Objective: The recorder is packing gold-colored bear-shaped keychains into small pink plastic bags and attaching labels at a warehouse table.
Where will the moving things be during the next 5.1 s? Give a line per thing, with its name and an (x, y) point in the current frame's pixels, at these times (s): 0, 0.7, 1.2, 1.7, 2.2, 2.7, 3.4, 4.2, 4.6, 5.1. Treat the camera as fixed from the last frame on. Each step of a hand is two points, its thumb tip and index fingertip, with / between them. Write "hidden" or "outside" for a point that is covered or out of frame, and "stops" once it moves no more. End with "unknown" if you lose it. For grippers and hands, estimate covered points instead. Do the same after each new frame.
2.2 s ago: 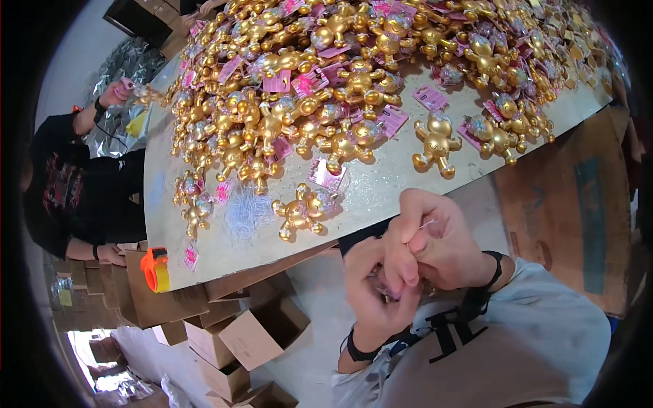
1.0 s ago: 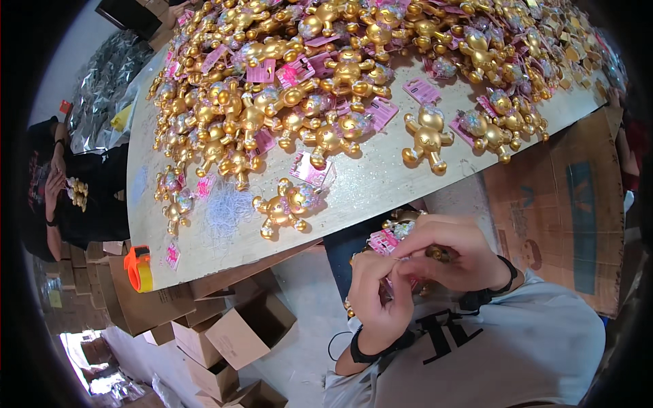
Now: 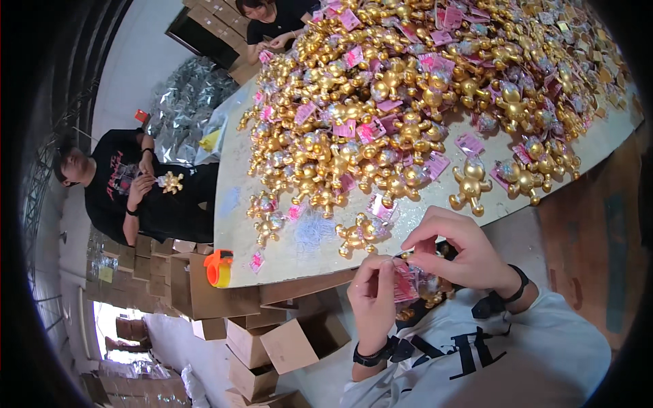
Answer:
bunch of gold bear keychains with pink tags: (416, 286) (426, 285) (431, 279) (429, 279) (430, 286) (429, 290) (417, 279) (419, 278) (417, 321) (212, 266)
left hand: (388, 265)/(396, 264) (411, 264)/(414, 262) (422, 270)/(423, 279) (407, 280)/(408, 285) (412, 277)/(417, 276) (413, 279)/(414, 279) (433, 292)/(424, 304) (435, 323)/(436, 310) (407, 367)/(410, 370) (104, 221)/(113, 219)
right hand: (418, 264)/(409, 248) (416, 261)/(415, 253) (455, 214)/(440, 233) (517, 127)/(519, 126) (432, 266)/(424, 260) (426, 274)/(410, 264) (471, 266)/(469, 277) (447, 298)/(447, 298) (428, 315)/(423, 305) (451, 261)/(443, 250)

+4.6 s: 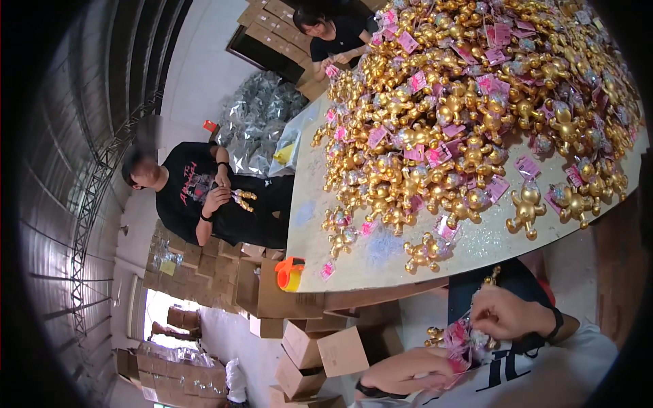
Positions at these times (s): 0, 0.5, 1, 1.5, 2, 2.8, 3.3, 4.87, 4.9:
bunch of gold bear keychains with pink tags: (464, 335) (287, 270) (311, 228) stops
gold bear keychain with pink tag: (527, 208) (527, 208) (527, 208) (520, 214) (503, 210) (468, 291) (474, 300) (471, 333) (470, 335)
left hand: (443, 374)/(445, 377) (191, 228)/(199, 226) (281, 232)/(279, 235) (504, 320)/(507, 312) (494, 272)/(494, 260) (462, 294)/(449, 292) (484, 311)/(479, 274) (436, 283)/(468, 286) (435, 283)/(469, 282)
right hand: (472, 330)/(470, 320) (502, 281)/(496, 270) (495, 298)/(488, 293) (517, 205)/(510, 172) (506, 191)/(512, 187) (497, 273)/(491, 247) (477, 287)/(469, 283) (464, 314)/(460, 307) (461, 312)/(457, 304)

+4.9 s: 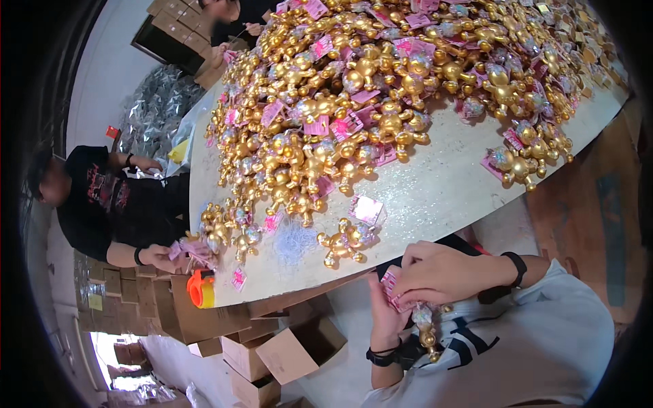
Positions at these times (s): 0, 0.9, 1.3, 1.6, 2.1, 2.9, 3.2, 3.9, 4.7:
gold bear keychain with pink tag: (425, 326) (416, 318) (420, 316) (421, 315) (406, 313) hidden hidden hidden hidden
gold bear keychain with pink tag: (345, 242) (365, 232) (366, 230) (387, 221) (440, 318) hidden hidden hidden hidden
bunch of gold bear keychains with stacked pink tags: hidden hidden hidden hidden hidden (400, 296) (396, 291) (414, 293) (430, 312)
left hand: (364, 277)/(405, 268) (398, 279)/(425, 287) (403, 278)/(428, 287) (409, 275)/(431, 282) (365, 263)/(401, 255) (350, 286)/(393, 260) (350, 293)/(374, 258) (423, 281)/(406, 269) (421, 312)/(415, 280)
right hand: (410, 307)/(402, 299) (414, 210)/(418, 186) (419, 197)/(422, 175) (434, 203)/(425, 189) (438, 295)/(425, 293) (398, 287)/(392, 275) (378, 287)/(374, 286) (351, 125)/(359, 118) (427, 311)/(417, 303)

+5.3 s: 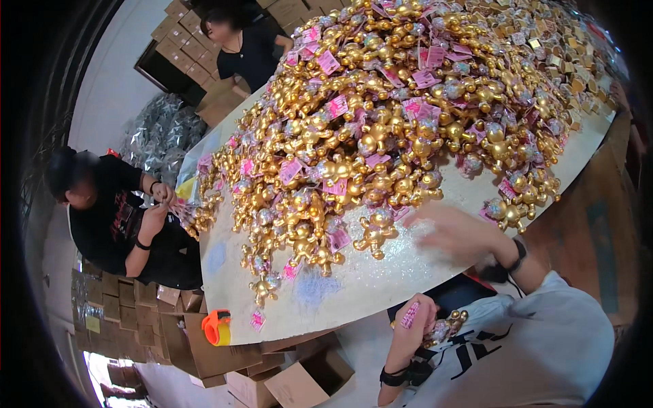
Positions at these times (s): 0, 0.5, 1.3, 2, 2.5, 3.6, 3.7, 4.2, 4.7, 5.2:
bunch of gold bear keychains with stacked pink tags: (437, 326) (426, 317) (427, 325) (430, 325) (415, 323) (410, 332) (409, 331) (421, 333) (432, 322) (429, 330)
gold bear keychain with pink tag: hidden hidden hidden hidden (374, 196) (300, 216) (326, 205) (436, 344) hidden hidden
left hand: (425, 304)/(433, 307) (402, 291)/(418, 298) (385, 301)/(406, 292) (404, 304)/(404, 308) (402, 340)/(394, 317) (410, 319)/(385, 296) (413, 320)/(391, 303) (455, 373)/(442, 336) (463, 339)/(446, 312) (459, 339)/(439, 318)
right hand: (422, 242)/(407, 227) (396, 132)/(395, 126) (402, 302)/(397, 287) (345, 188)/(335, 180) (419, 351)/(405, 343) (344, 170)/(343, 164) (363, 168)/(358, 163) (456, 346)/(448, 349) (458, 331)/(450, 336) (455, 340)/(445, 342)

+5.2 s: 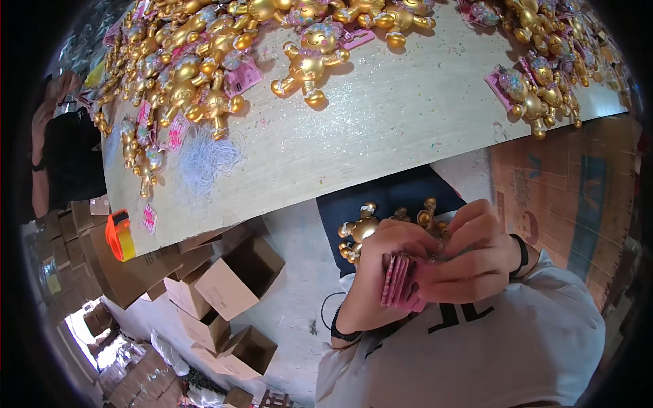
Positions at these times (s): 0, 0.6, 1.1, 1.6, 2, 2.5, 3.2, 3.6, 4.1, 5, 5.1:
bunch of gold bear keychains with stacked pink tags: (393, 255) (384, 265) (380, 264) (381, 263) (379, 269) (376, 271) (378, 268) (362, 279) (339, 274) (329, 289) (331, 289)
gold bear keychain with pink tag: hidden hidden hidden (413, 259) (477, 189) (421, 5) (421, 5) (421, 5) hidden hidden hidden
left hand: (438, 277)/(416, 240) (428, 290)/(402, 242) (423, 273)/(396, 241) (427, 288)/(402, 249) (404, 268)/(411, 253) (412, 269)/(395, 227) (417, 272)/(392, 218) (389, 280)/(390, 244) (366, 287)/(364, 257) (349, 288)/(350, 290) (344, 286)/(343, 287)
right hand: (435, 281)/(424, 290) (430, 282)/(419, 289) (421, 273)/(409, 276) (422, 277)/(421, 277) (548, 82)/(552, 64) (419, 277)/(405, 282) (419, 278)/(407, 280) (379, 287)/(364, 277) (346, 296)/(326, 300) (233, 117)/(237, 112) (299, 28)/(287, 35)

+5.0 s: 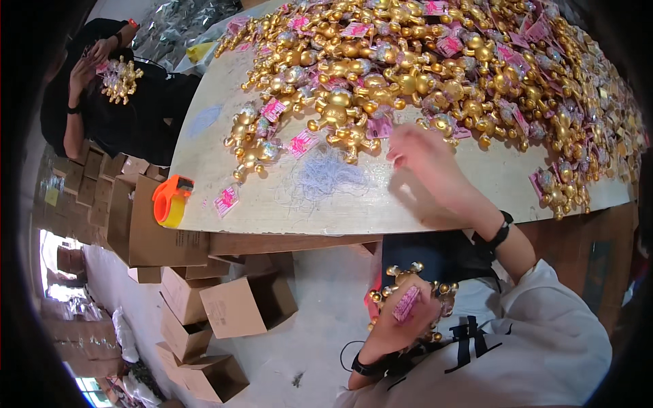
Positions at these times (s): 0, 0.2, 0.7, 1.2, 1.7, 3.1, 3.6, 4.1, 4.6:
bunch of gold bear keychains with stacked pink tags: (410, 301) (413, 301) (444, 285) (459, 278) (478, 281) (476, 284) stops
thin white string: hidden (446, 116) (435, 238) (464, 258) (503, 233) (479, 281) (476, 280) (473, 280) hidden
left hand: (429, 300)/(427, 303) (425, 298)/(423, 300) (437, 250)/(449, 238) (437, 248)/(446, 260) (470, 253)/(466, 272) (432, 240)/(465, 258) (436, 242)/(469, 263) (437, 251)/(468, 263) (460, 258)/(478, 260)
right hand: (396, 150)/(394, 148) (466, 119)/(458, 120) (460, 260)/(456, 255) (510, 267)/(492, 257) (553, 217)/(547, 187) (491, 289)/(500, 283) (490, 291)/(500, 284) (479, 285)/(490, 277) (479, 295)/(493, 282)

